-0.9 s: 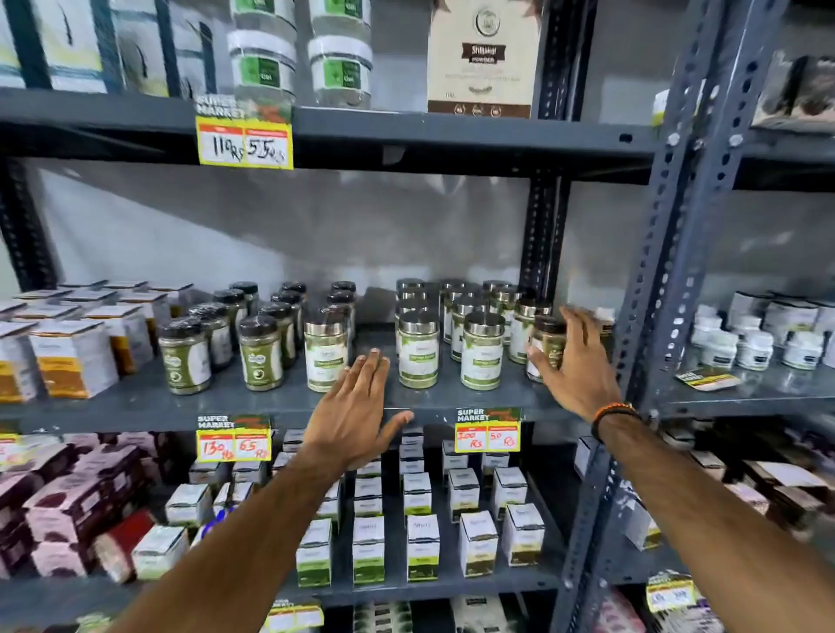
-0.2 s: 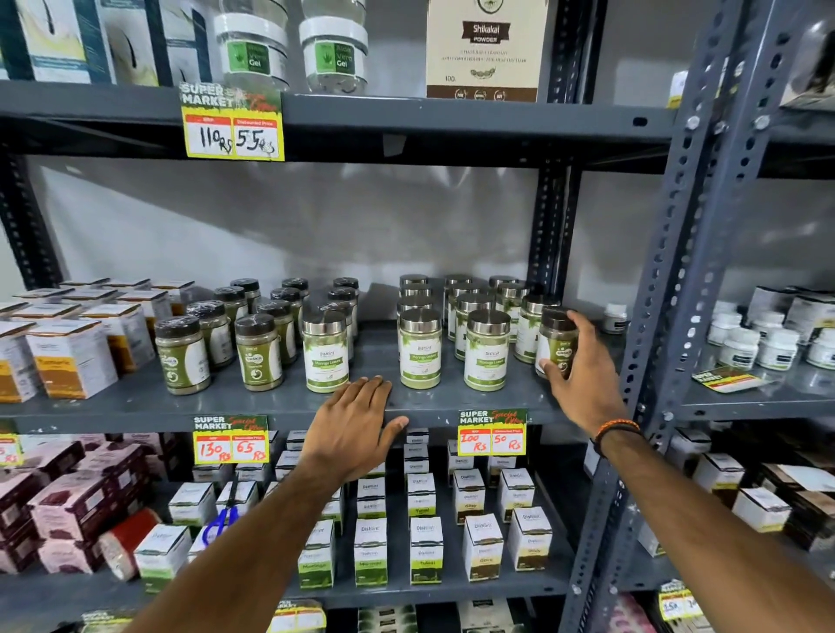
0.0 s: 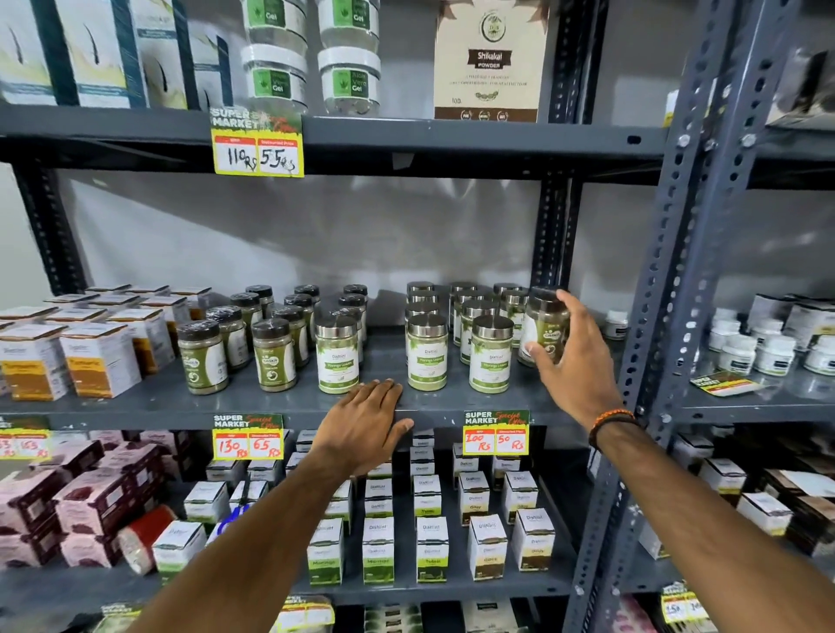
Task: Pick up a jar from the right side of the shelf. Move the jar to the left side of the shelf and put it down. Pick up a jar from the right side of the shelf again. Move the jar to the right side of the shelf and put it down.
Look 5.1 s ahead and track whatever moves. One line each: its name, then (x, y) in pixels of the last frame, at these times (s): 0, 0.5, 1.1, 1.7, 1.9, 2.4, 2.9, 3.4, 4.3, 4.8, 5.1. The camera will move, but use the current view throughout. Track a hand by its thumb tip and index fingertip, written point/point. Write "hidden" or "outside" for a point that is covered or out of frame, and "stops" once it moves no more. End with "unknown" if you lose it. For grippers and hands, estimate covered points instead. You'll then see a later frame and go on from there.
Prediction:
dark-lidded jar with olive green label: (544, 328) (353, 313) (294, 368) stops
steel-lidded jar with white and green label: (338, 354) (338, 354) (338, 354) (338, 354) (338, 354) (339, 352) (366, 322) (524, 305) (557, 357) stops
left hand: (410, 416)/(395, 382) (258, 362)/(243, 327) (188, 407)/(172, 388) (190, 407)/(175, 392) (191, 407)/(175, 391) (191, 408)/(175, 390) (193, 354)/(171, 320) (395, 356)/(372, 317) (413, 405)/(387, 383) stops
right hand: (531, 347)/(563, 292) (339, 339)/(370, 272) (277, 392)/(303, 333) (301, 388)/(328, 329) (329, 358)/(349, 316) (332, 383)/(351, 317) (359, 353)/(386, 279) (513, 335)/(552, 260) (540, 387)/(600, 334) (537, 383)/(566, 371) (535, 382)/(559, 370)

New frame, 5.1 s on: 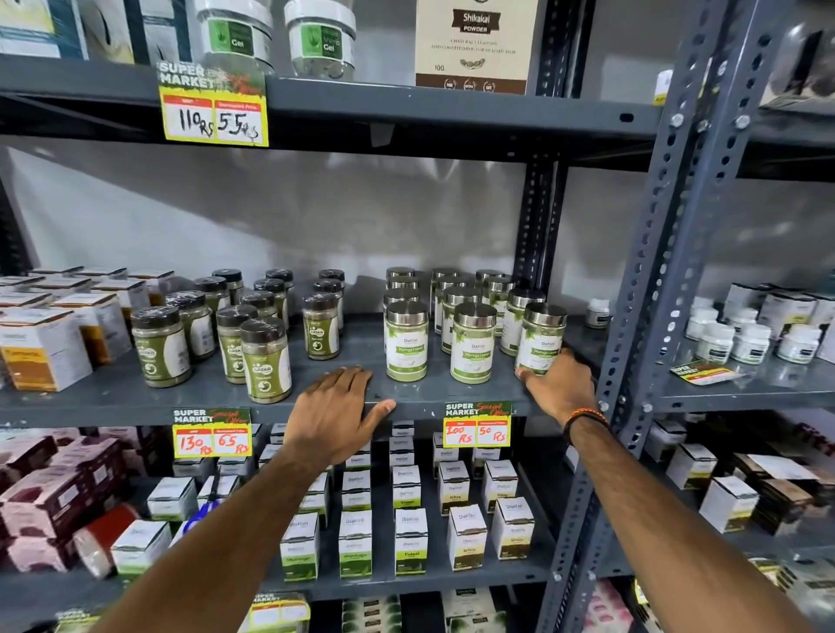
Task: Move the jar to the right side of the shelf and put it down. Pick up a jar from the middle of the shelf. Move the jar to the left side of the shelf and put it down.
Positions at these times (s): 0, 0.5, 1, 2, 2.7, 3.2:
dark-lidded jar with olive green label: (266, 360) (266, 360) (270, 359) (277, 355) (313, 343) (316, 342)
left hand: (391, 399)/(363, 375) (392, 400)/(365, 371) (342, 343)/(310, 296) (140, 406)/(125, 379) stops
right hand: (517, 371)/(542, 359) (527, 375)/(561, 359) (401, 329)/(432, 291) (253, 386)/(284, 376) (288, 378)/(317, 371) (290, 374)/(321, 372)

